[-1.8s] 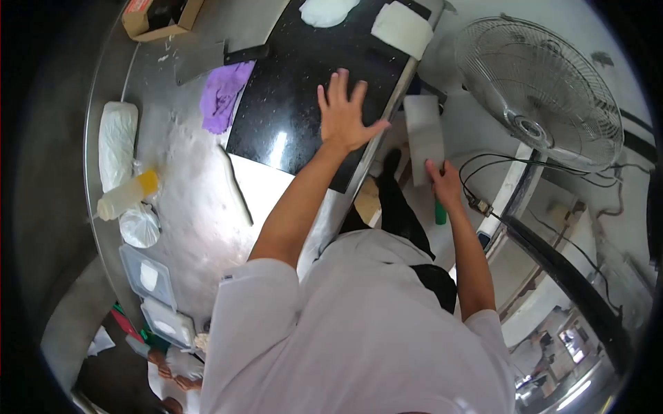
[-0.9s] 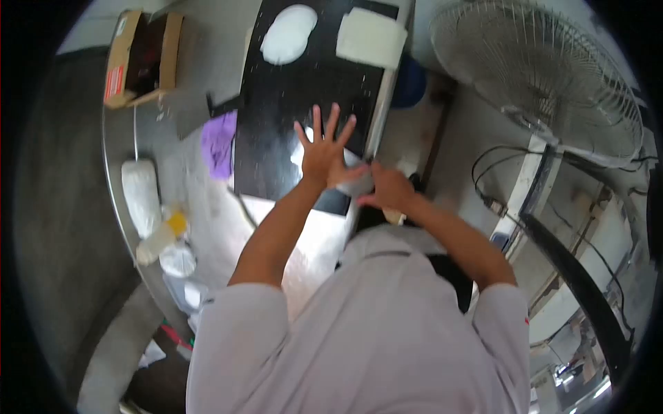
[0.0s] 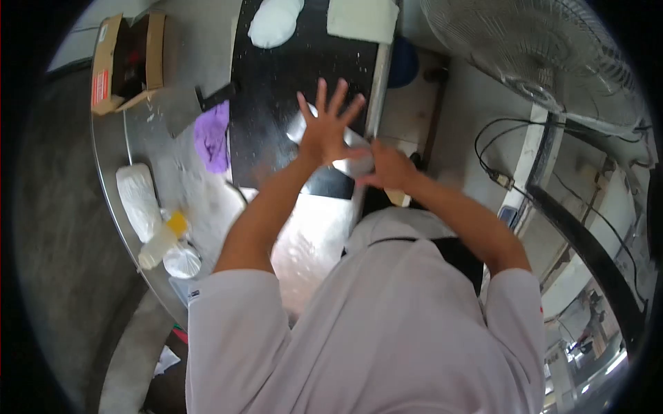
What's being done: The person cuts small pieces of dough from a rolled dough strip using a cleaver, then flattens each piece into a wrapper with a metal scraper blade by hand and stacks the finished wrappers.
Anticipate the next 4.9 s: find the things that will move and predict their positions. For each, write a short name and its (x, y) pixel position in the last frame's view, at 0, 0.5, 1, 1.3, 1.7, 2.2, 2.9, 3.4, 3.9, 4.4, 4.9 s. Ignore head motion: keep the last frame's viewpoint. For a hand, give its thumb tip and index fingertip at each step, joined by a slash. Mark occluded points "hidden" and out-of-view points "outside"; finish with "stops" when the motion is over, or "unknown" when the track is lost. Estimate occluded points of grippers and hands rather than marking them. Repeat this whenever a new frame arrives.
green-handled cleaver: (350, 153) (358, 147) (361, 129) (350, 120) (349, 111) (357, 113) (352, 115) (360, 79) (359, 170) (356, 96) (344, 127)
white dough piece: hidden hidden (339, 154) (336, 148) (337, 145) (339, 144) (334, 140) (334, 140) (328, 153) (312, 142) (276, 53)
left hand: (366, 152)/(362, 97) (374, 144)/(366, 90) (375, 125)/(359, 73) (367, 109)/(342, 58) (367, 99)/(336, 50) (379, 103)/(359, 52) (365, 114)/(376, 68) (342, 125)/(364, 97) (322, 138)/(326, 135) (304, 148)/(307, 136) (286, 62)/(278, 44)
right hand: (360, 185)/(374, 144) (373, 170)/(381, 132) (382, 154)/(385, 114) (373, 145)/(374, 106) (379, 134)/(372, 96) (382, 140)/(377, 103) (364, 144)/(373, 106) (370, 106)/(374, 85) (371, 198)/(376, 173) (367, 135)/(380, 109) (376, 131)/(367, 112)

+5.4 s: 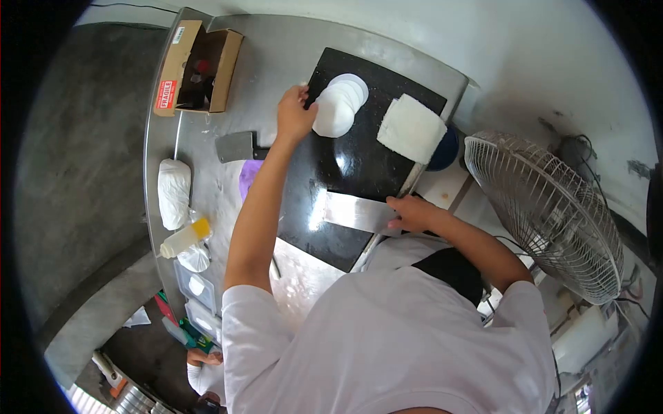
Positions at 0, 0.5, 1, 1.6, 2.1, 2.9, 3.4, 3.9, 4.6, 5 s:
green-handled cleaver: (366, 214) (357, 217) (281, 274) (287, 269) (434, 223) (433, 127) (426, 215) (361, 248) (364, 229) (363, 240)
rolled dough strip: (275, 265) (275, 265) (264, 252) (267, 239) stops
white dough piece: hidden hidden hidden (268, 290) (346, 247) stops
left hand: (315, 104)/(304, 86) (272, 221)/(262, 218) (275, 285)/(271, 284) (278, 279)/(274, 278) (344, 229)/(347, 219) (388, 236)/(366, 200) (374, 202)/(345, 170) (374, 237)/(354, 205) (378, 229)/(380, 187) (372, 246)/(387, 205)
right hand: (391, 226)/(393, 209) (386, 231)/(382, 215) (301, 281)/(295, 267) (314, 287)/(313, 278) (428, 253)/(441, 240) (426, 153)/(433, 160) (422, 233)/(429, 237) (363, 265)/(371, 246) (365, 253)/(382, 233) (360, 257)/(381, 238)

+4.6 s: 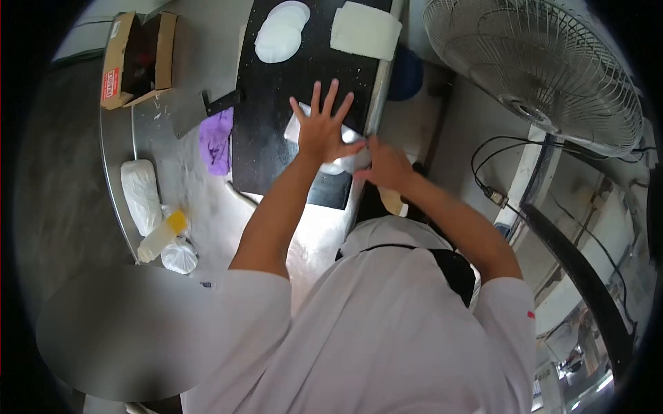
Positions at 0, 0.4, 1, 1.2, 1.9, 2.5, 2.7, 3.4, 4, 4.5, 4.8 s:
green-handled cleaver: (347, 148) (350, 162) (359, 142) (353, 151) (354, 120) (356, 136) (364, 115) (350, 138) (354, 74) (359, 172) (368, 210)
white dough piece: (333, 168) (335, 168) (338, 168) (335, 172) (340, 157) (340, 164) (342, 155) (337, 160) (338, 152) (332, 164) (323, 161)
left hand: (363, 144)/(350, 94) (362, 167)/(364, 113) (378, 149)/(380, 98) (369, 144)/(355, 93) (374, 112)/(346, 62) (374, 126)/(350, 76) (378, 105)/(353, 56) (365, 132)/(370, 82) (352, 101)/(348, 56) (325, 150)/(335, 144) (308, 160)/(308, 155)
right hand: (356, 176)/(369, 148) (352, 184)/(370, 157) (367, 178)/(382, 144) (367, 181)/(373, 143) (373, 148)/(374, 108) (379, 160)/(376, 125) (384, 144)/(382, 107) (361, 166)/(374, 131) (367, 87)/(373, 72) (369, 199)/(378, 177) (392, 234)/(399, 216)

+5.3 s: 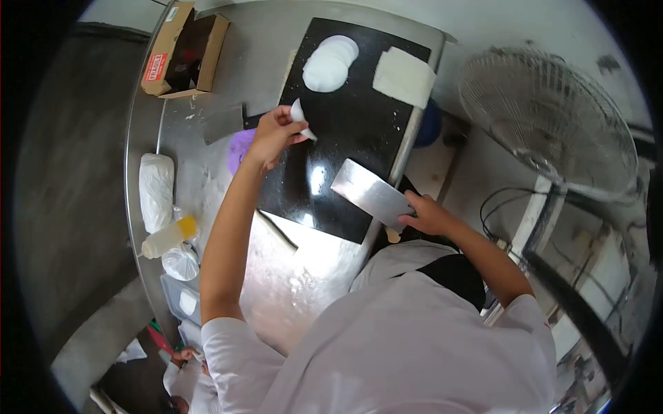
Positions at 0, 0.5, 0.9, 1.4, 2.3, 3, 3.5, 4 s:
green-handled cleaver: (376, 197) (383, 151) (360, 164) (298, 262) (430, 178) (432, 77) (416, 89) (436, 206)
white dough piece: (301, 120) (320, 77) stops
left hand: (304, 121)/(302, 114) (288, 94)/(270, 89) (290, 251)/(279, 250) (292, 276)/(283, 275) (357, 200)/(360, 189) (395, 173)/(366, 136) (392, 175)/(373, 137) (381, 158)/(352, 131)
right hand: (401, 220)/(407, 202) (416, 167)/(416, 152) (391, 177)/(387, 162) (324, 263)/(317, 251) (434, 216)/(442, 200) (436, 101)/(433, 111) (425, 107)/(430, 115) (435, 226)/(443, 223)

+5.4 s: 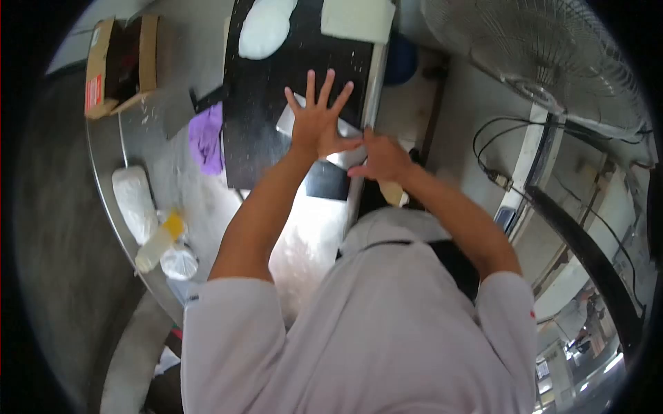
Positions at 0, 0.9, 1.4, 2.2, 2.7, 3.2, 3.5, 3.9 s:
green-handled cleaver: (340, 143) (348, 148) (352, 125) (348, 115) (349, 92) (343, 100) (342, 92) (352, 116)
white dough piece: hidden hidden (335, 155) (334, 147) (328, 138) stops
left hand: (358, 142)/(352, 85) (369, 140)/(358, 89) (374, 119)/(351, 65) (365, 103)/(340, 53) (372, 83)/(345, 33) (360, 95)/(357, 46) (356, 86)/(350, 34) (329, 139)/(354, 122)
right hand: (354, 175)/(365, 139) (364, 175)/(370, 133) (375, 155)/(378, 118) (377, 135)/(373, 96) (375, 112)/(377, 77) (356, 130)/(371, 95) (353, 121)/(369, 90) (361, 146)/(366, 126)

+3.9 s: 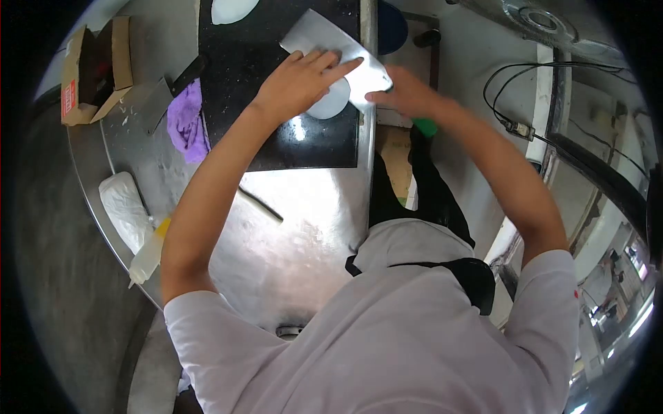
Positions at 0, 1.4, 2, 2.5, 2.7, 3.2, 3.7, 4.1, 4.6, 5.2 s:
green-handled cleaver: (347, 62) (353, 48) (329, 43) (289, 213) (296, 219) (306, 185) (445, 50) (429, 52) (402, 113) (437, 76)
rolled dough strip: (258, 205) (258, 205) (258, 205) (275, 223) (261, 214) stops
white dough piece: (328, 97) (237, 4) stops
white dough piece: hidden hidden hidden hidden hidden (288, 242) (322, 100) (321, 105) (321, 105) (327, 103)
left hand: (324, 91)/(351, 64) (224, 6)/(214, 3) (255, 202)/(238, 214) (295, 246)/(285, 248) (292, 243)/(283, 246) (286, 240)/(285, 243) (319, 104)/(303, 85) unknown
right hand: (363, 93)/(365, 73) (399, 53)/(397, 40) (378, 41)/(365, 32) (314, 201)/(299, 186) (321, 211)/(309, 197) (350, 190)/(336, 168) (467, 87)/(467, 74) (456, 89)/(454, 75) (438, 137)/(438, 136) (461, 105)/(458, 107)

